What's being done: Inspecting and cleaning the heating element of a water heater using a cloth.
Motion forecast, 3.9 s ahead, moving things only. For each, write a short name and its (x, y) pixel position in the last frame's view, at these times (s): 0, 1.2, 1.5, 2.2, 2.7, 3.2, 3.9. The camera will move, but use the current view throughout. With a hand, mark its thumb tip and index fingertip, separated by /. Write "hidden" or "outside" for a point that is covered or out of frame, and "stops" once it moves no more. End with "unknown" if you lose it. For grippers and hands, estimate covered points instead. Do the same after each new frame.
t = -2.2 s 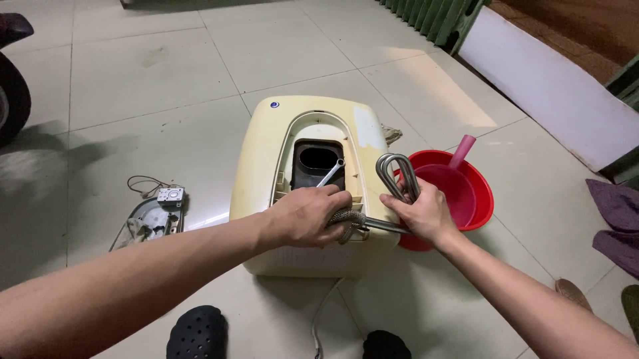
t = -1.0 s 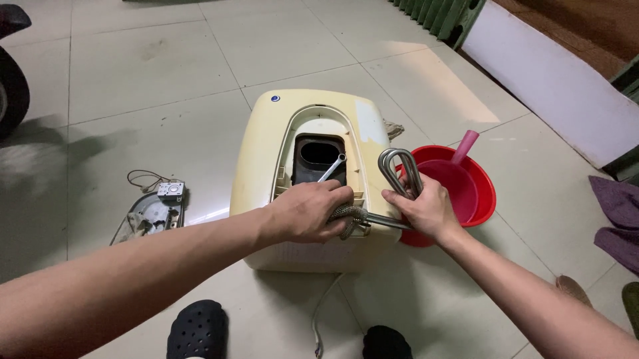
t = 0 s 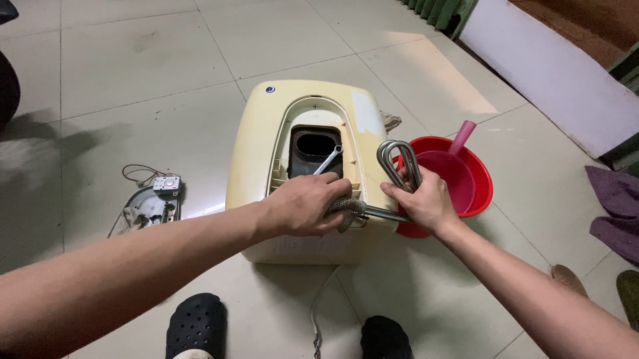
coiled metal heating element: (381, 213) (388, 216) (392, 216) (393, 190) (372, 200) (382, 189) (385, 188)
gray mesh cleaning cloth: (347, 208) (359, 212) (366, 211) (369, 220) (368, 236) (365, 208) (352, 209)
left hand: (342, 215)/(346, 196) (360, 207)/(354, 199) (364, 210)/(362, 201) (370, 223)/(361, 203) (370, 226)/(358, 216) (364, 206)/(359, 187) (350, 215)/(351, 200)
right hand: (383, 186)/(396, 183) (387, 183)/(399, 184) (391, 185)/(401, 183) (379, 196)/(384, 159) (366, 202)/(351, 166) (365, 179)/(378, 141) (370, 179)/(386, 147)

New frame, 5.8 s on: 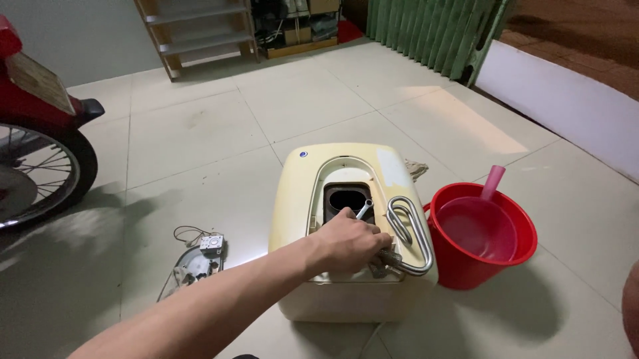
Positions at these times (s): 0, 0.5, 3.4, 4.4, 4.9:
coiled metal heating element: (412, 245) (414, 249) (405, 237) (400, 223) (395, 236)
gray mesh cleaning cloth: (382, 262) (384, 263) (381, 261) (371, 254) (362, 224)
left hand: (379, 256)/(378, 247) (371, 253)/(376, 253) (380, 262)/(372, 253) (370, 250)/(374, 241) (354, 228)/(357, 219)

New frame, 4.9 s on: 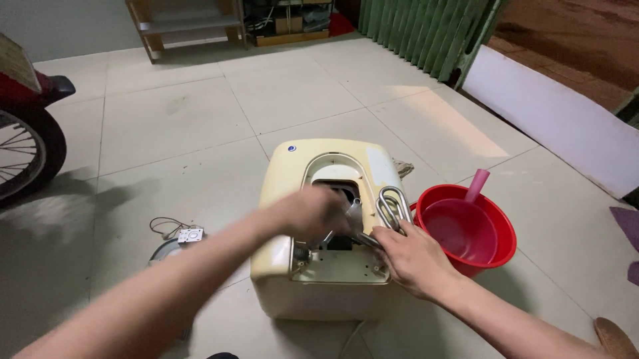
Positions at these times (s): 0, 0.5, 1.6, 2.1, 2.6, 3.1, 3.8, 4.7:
coiled metal heating element: (379, 231) (368, 240) stops
gray mesh cleaning cloth: (347, 218) (335, 190) (334, 211) (336, 211) (335, 210) (332, 207) (336, 209) (333, 205)
left hand: (339, 222)/(342, 213) (320, 190)/(316, 196) (324, 218)/(312, 233) (318, 223)/(305, 225) (333, 230)/(311, 223) (323, 227)/(312, 223) (339, 229)/(315, 225) (321, 221)/(309, 218)

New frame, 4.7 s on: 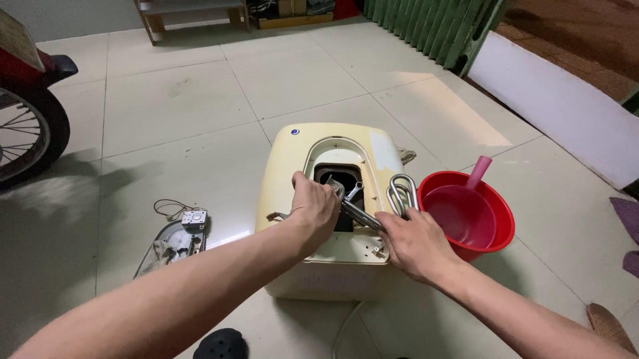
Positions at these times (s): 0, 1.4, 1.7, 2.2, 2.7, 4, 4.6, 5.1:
coiled metal heating element: (369, 221) (379, 221) (397, 190) (397, 187) (400, 187) (401, 184) (398, 197) (383, 207)
gray mesh cleaning cloth: (335, 189) (344, 187) (371, 138) (372, 125) (365, 134) (338, 120) (358, 171) (328, 144)
left hand: (324, 205)/(311, 202) (329, 196)/(316, 204) (368, 155)/(352, 155) (373, 137)/(359, 147) (369, 151)/(343, 146) (341, 104)/(339, 130) (332, 162)/(368, 143) (323, 149)/(331, 120)
right hand: (381, 234)/(380, 219) (385, 241)/(387, 223) (411, 221)/(420, 218) (410, 220)/(418, 216) (393, 216)/(406, 211) (397, 203)/(395, 201) (389, 212)/(390, 214) (381, 216)/(372, 231)

